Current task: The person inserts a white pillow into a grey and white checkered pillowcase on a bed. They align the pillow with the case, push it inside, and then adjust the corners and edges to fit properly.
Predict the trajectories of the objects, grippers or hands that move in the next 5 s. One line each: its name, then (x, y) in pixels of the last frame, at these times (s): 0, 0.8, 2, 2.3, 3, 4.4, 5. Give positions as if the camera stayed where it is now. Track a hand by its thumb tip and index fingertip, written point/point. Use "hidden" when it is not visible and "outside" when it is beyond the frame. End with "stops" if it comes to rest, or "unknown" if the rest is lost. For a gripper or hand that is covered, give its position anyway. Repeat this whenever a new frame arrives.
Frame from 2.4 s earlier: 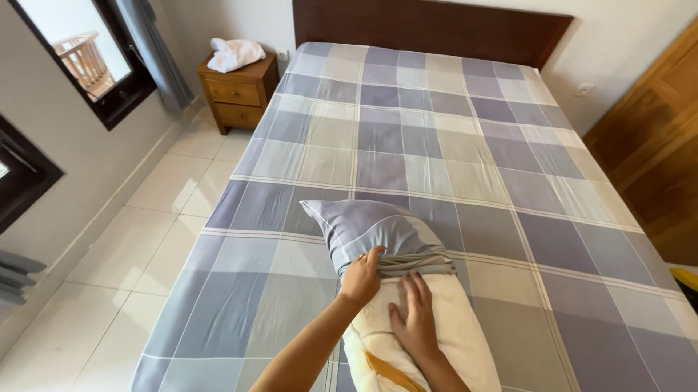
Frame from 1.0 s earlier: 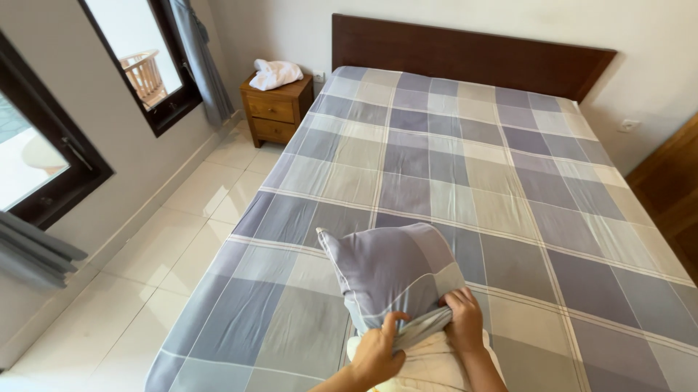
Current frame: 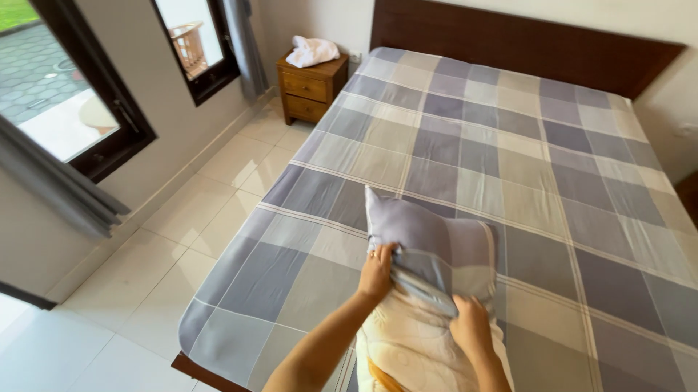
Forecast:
white quilted pillow: (417, 338) outside outside outside outside outside outside
grey checkered pillowcase: (430, 253) (563, 338) outside outside outside (577, 372) (575, 358)
left hand: (384, 268)/(395, 245) (521, 360)/(525, 328) outside/(555, 376) (583, 311)/(564, 295) (599, 343)/(621, 347) (519, 327)/(505, 322) (496, 345)/(496, 340)
right hand: (460, 316)/(454, 296) outside outside outside outside/(605, 390) outside/(541, 382) (533, 389)/(543, 371)

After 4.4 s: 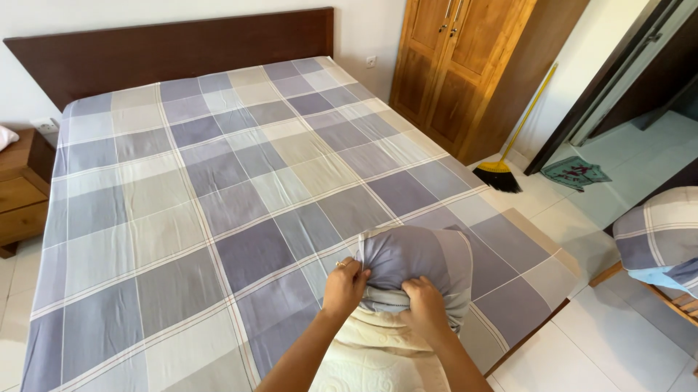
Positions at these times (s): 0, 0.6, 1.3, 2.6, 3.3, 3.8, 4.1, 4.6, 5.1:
white quilted pillow: (377, 348) (377, 358) (389, 333) (359, 346) (350, 367) (353, 374) (358, 377) (363, 380) (355, 373)
grey checkered pillowcase: (414, 268) (407, 260) (379, 259) (344, 264) (314, 286) (325, 286) (327, 286) (331, 282) (322, 282)
left hand: (368, 271)/(358, 276) (364, 300)/(361, 297) (353, 314)/(349, 290) (317, 334)/(321, 308) (345, 247)/(335, 204) (360, 235)/(357, 229) (370, 246)/(358, 215) (376, 216)/(378, 186) (366, 231)/(378, 204)
right hand: (404, 309)/(405, 293) (404, 302)/(400, 286) (440, 284)/(439, 279) (392, 303)/(388, 298) (354, 383)/(367, 379) (395, 262)/(396, 258) (374, 226)/(370, 230) (391, 203)/(396, 204) (381, 210)/(384, 214)

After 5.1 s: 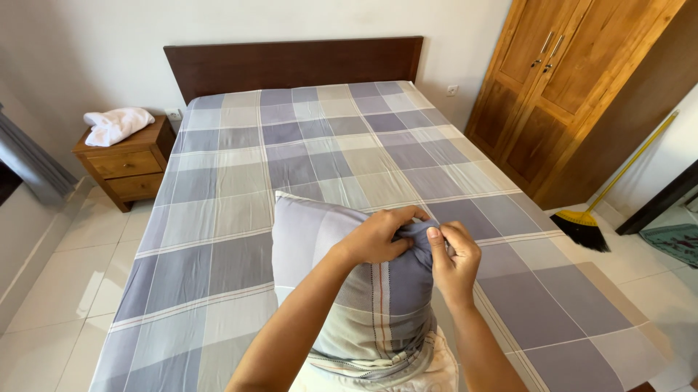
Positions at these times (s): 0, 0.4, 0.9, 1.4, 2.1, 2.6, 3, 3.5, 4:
white quilted pillow: (371, 381) (360, 371) (361, 363) (368, 355) (363, 353) (367, 354) (366, 346) (367, 360) (366, 363)
grey checkered pillowcase: (358, 283) (354, 278) (351, 270) (356, 267) (367, 258) (370, 253) (373, 246) (378, 258) (353, 256)
left hand: (410, 243)/(427, 220) (409, 233)/(412, 217) (398, 235)/(394, 211) (402, 224)/(396, 207) (376, 316)/(391, 277) (393, 328)/(396, 297) (389, 309)/(391, 282) (379, 311)/(382, 284) (355, 315)/(358, 283)
right hand: (430, 227)/(432, 232) (404, 268)/(427, 267) (382, 331)/(395, 290) (384, 325)/(392, 305) (389, 323)/(391, 303) (408, 305)/(416, 278) (400, 299)/(412, 285) (397, 335)/(401, 327) (391, 302)/(394, 278)

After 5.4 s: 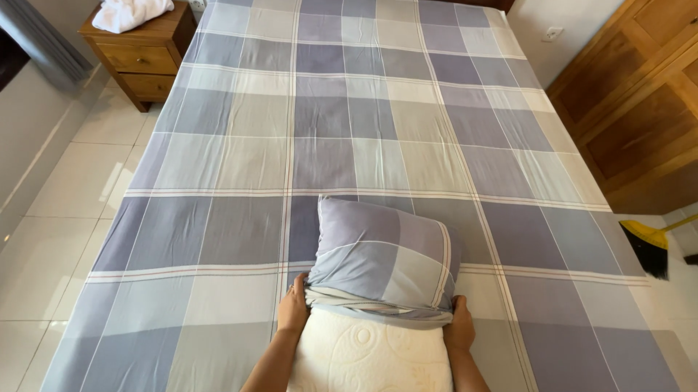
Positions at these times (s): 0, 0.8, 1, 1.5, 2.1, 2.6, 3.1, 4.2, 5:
white quilted pillow: (373, 351) (369, 390) outside outside (352, 390) (366, 360) outside outside outside
grey checkered pillowcase: (384, 261) (385, 283) (381, 284) (389, 302) (367, 286) (379, 259) (414, 279) (471, 362) (237, 304)
left hand: (303, 299)/(303, 274) (315, 329)/(331, 307) (328, 350)/(351, 329) (342, 378)/(345, 372) (280, 327)/(278, 310) (304, 285)/(307, 271) (373, 315)/(367, 285) (349, 353)/(351, 322) (253, 385)/(253, 353)
right hand: (450, 310)/(454, 303) (455, 342)/(459, 319) (418, 342)/(431, 329) outside (443, 348)/(445, 343) (429, 325)/(443, 307) (411, 369)/(431, 358) outside (317, 355)/(317, 333)

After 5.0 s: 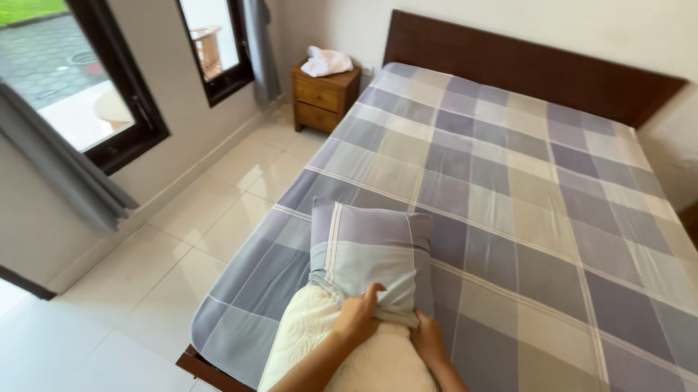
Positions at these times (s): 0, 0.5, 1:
white quilted pillow: (344, 351) (334, 357) (362, 342)
grey checkered pillowcase: (369, 259) (374, 268) (397, 256)
left hand: (374, 313)/(381, 288) (293, 285)/(296, 263) (344, 267)/(333, 243)
right hand: (410, 326)/(412, 310) (395, 362)/(400, 357) (445, 336)/(450, 323)

